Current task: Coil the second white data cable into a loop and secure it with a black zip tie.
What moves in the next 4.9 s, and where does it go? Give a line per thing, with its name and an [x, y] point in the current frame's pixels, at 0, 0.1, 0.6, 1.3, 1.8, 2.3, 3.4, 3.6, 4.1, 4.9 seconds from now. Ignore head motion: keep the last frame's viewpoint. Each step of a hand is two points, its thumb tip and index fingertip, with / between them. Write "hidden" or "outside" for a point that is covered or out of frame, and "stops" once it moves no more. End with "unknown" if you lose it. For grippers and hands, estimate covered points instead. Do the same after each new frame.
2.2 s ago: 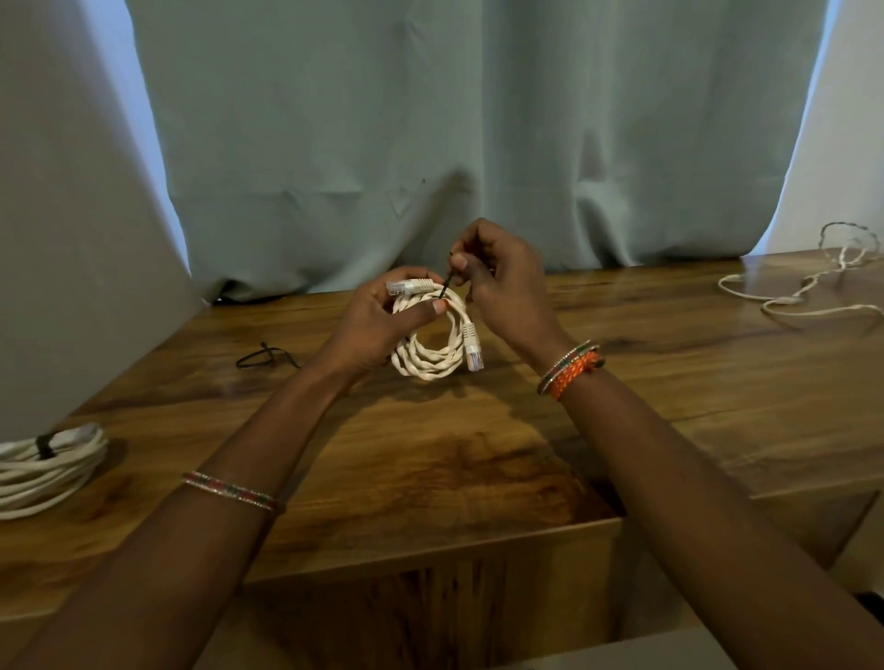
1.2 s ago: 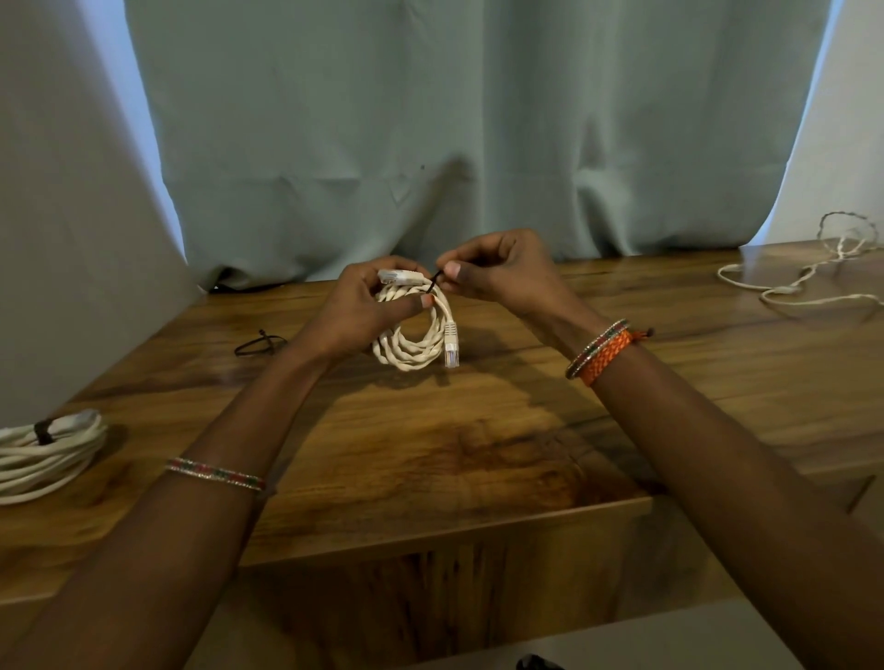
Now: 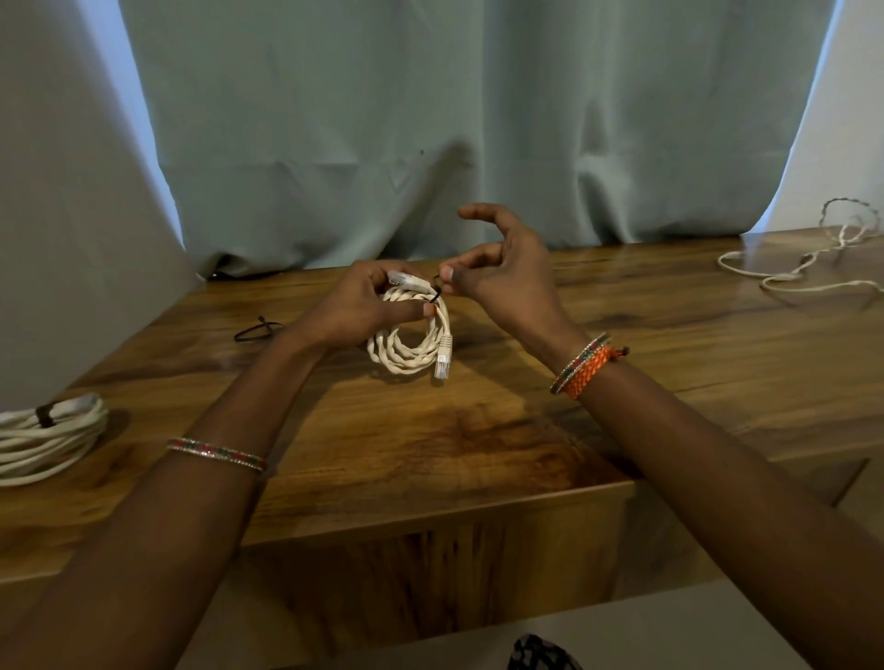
black zip tie: [437, 292] [436, 291] [437, 277] [436, 275] [435, 271] [437, 276] [449, 296] stops
left hand: [435, 308]/[439, 291] [433, 308]/[438, 290] [432, 298]/[440, 282] [435, 291]/[443, 275] [432, 287]/[439, 274] [435, 285]/[443, 280] [442, 309]/[455, 297] stops
right hand: [444, 270]/[463, 211] [441, 271]/[456, 211] [454, 268]/[444, 262] [449, 266]/[447, 265] [447, 270]/[443, 266] [450, 278]/[443, 274] [448, 303]/[453, 290] [454, 300]/[454, 288] [449, 300]/[456, 292] [460, 300]/[446, 293]

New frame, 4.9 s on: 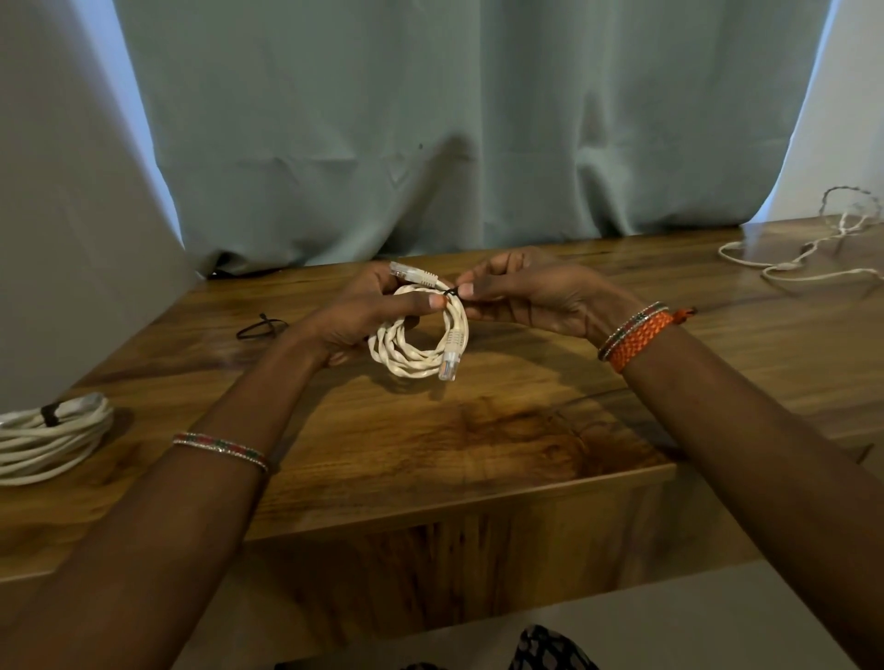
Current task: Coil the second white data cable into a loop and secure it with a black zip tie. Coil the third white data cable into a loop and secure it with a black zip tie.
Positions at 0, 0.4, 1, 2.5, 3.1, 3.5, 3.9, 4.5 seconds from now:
white data cable: [418, 326] [419, 321] [421, 324] [156, 338] stops
black zip tie: [452, 290] [445, 283] [447, 289] [161, 327] stops
white data cable: [811, 249] [811, 249] [811, 249] [811, 249] [811, 249] [811, 249] [840, 235] [680, 243]
left hand: [451, 302]/[457, 293] [441, 298]/[449, 292] [441, 301]/[449, 296] [85, 262]/[114, 254] [543, 259]/[554, 253] [645, 267]/[641, 268] [629, 265]/[621, 266] [561, 237]/[578, 265]
right hand: [463, 293]/[448, 287] [457, 284]/[454, 280] [455, 286]/[449, 281] [151, 303]/[182, 294] [639, 278]/[641, 272] [736, 272]/[754, 244] [714, 264]/[717, 262] [613, 233]/[598, 227]

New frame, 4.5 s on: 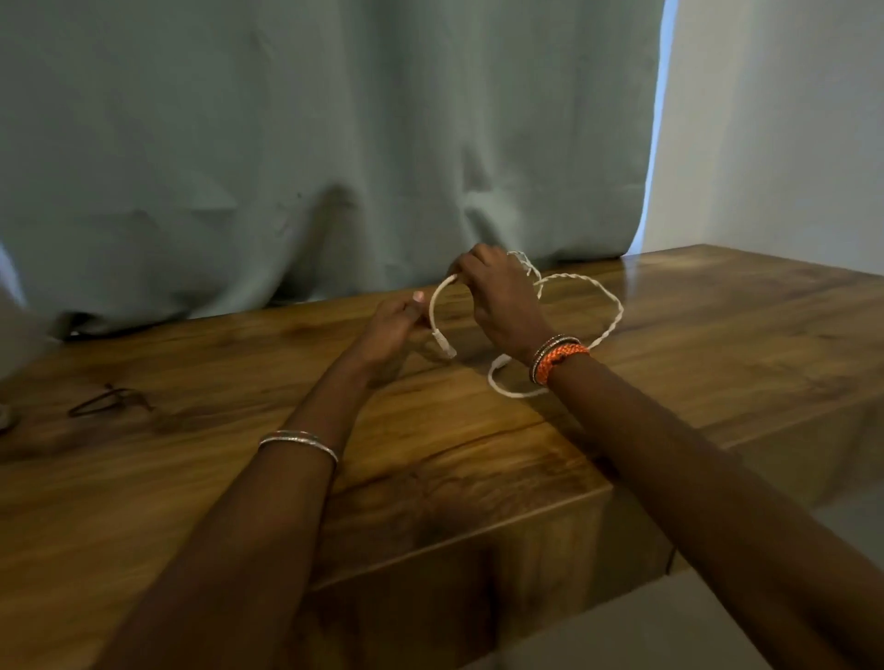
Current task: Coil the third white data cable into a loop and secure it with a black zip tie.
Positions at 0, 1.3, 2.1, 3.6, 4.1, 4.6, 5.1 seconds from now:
white data cable: [546, 283] [390, 314] [389, 304] [381, 335] [362, 332] [366, 355] [362, 355]
left hand: [420, 288]/[441, 314] [259, 339]/[265, 349] [299, 357]/[299, 367] [200, 323]/[220, 347] [203, 315]/[225, 342] [214, 320]/[239, 343] [283, 321]/[298, 352]
right hand: [469, 282]/[455, 276] [274, 410]/[282, 404] [315, 354]/[322, 346] [448, 270]/[475, 253] [456, 321]/[459, 283] [407, 370]/[434, 342] [413, 384]/[412, 385]

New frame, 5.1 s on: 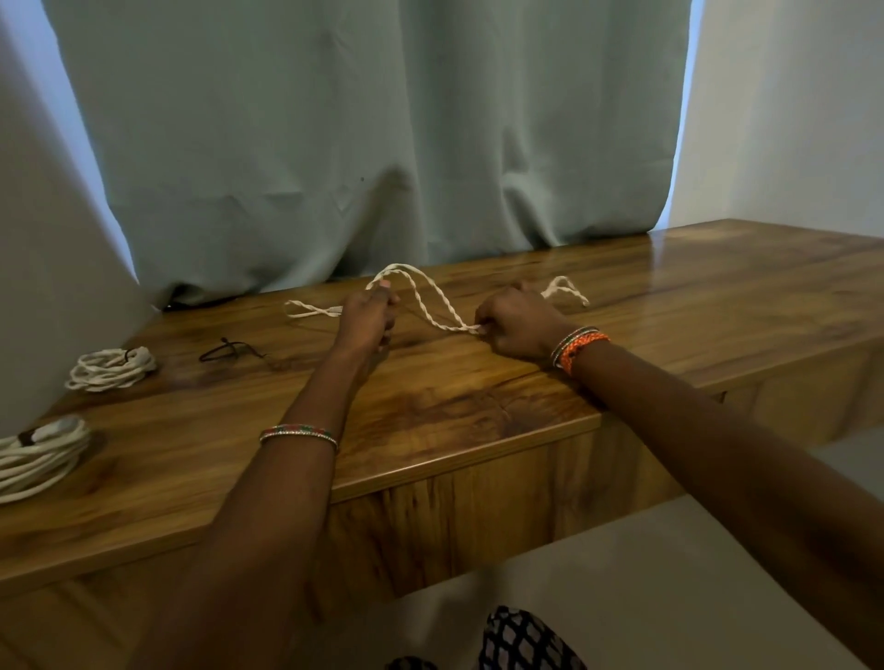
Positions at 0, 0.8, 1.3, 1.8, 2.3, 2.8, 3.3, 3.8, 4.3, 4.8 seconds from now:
white data cable: [442, 307] [500, 212] [488, 256] [476, 298] [550, 295] [535, 312] [535, 300] [544, 327] [549, 341] [454, 362]
left hand: [383, 277]/[397, 301] [471, 194]/[475, 207] unknown
right hand: [484, 330]/[481, 332] [597, 211]/[580, 180] unknown

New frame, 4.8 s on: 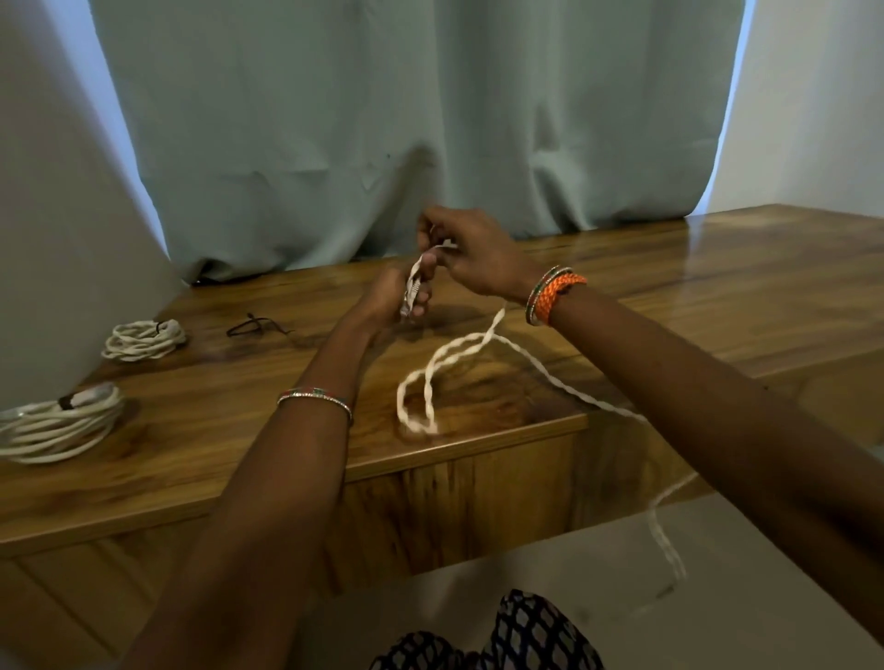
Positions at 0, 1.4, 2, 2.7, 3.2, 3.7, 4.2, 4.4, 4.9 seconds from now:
white data cable: [477, 343] [488, 346] [500, 327] [460, 261] [483, 253] [449, 237] [450, 264] [453, 263] [464, 258]
left hand: [421, 267]/[433, 273] [421, 237]/[422, 239] [408, 259]/[415, 260] [440, 256]/[432, 285] [425, 233]/[427, 251] [401, 227]/[413, 236] [406, 232]/[419, 244] [403, 238]/[417, 250] [370, 249]/[385, 253]
right hand: [430, 258]/[424, 248] [427, 314]/[432, 307] [431, 329]/[436, 330] [480, 257]/[473, 237] [491, 252]/[475, 250] [447, 252]/[438, 269] [486, 256]/[482, 260] [494, 253]/[488, 255] [470, 235]/[472, 272]

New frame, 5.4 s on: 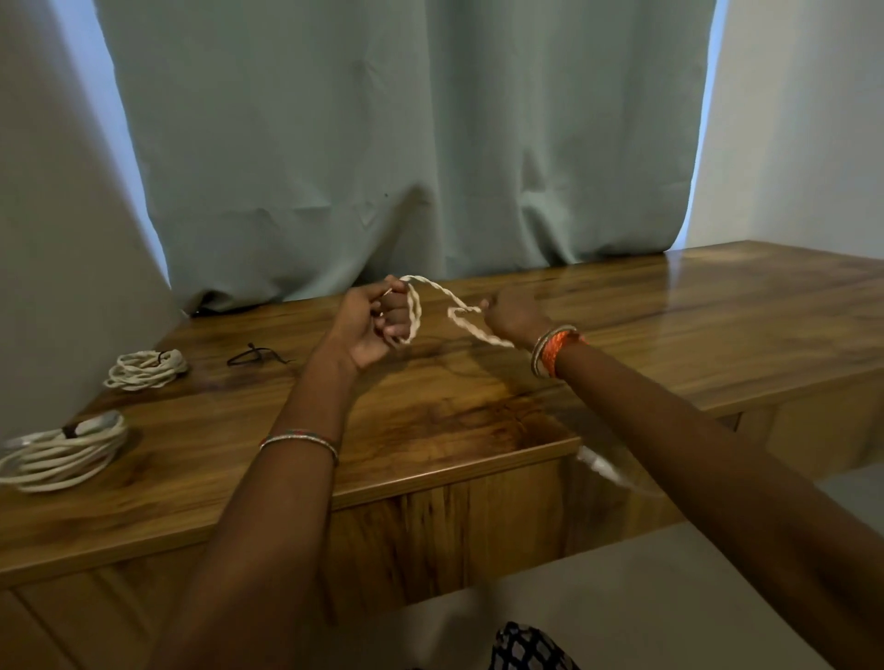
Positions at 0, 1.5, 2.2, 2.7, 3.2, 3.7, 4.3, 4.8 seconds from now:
white data cable: [449, 305] [490, 320] [478, 248] [456, 310] [472, 302] [420, 331] [462, 307] [459, 296]
left hand: [419, 287]/[407, 290] [476, 313]/[457, 340] [385, 273]/[386, 307] [436, 252]/[435, 277] [446, 242]/[459, 263] [404, 228]/[421, 253] [458, 275]/[444, 328] [453, 269]/[438, 304]
right hand: [487, 303]/[487, 320] [495, 279]/[499, 272] [601, 265]/[607, 240] [476, 264]/[469, 281] [472, 264]/[462, 322] [437, 407]/[444, 419] [487, 310]/[490, 298] [537, 259]/[538, 258]

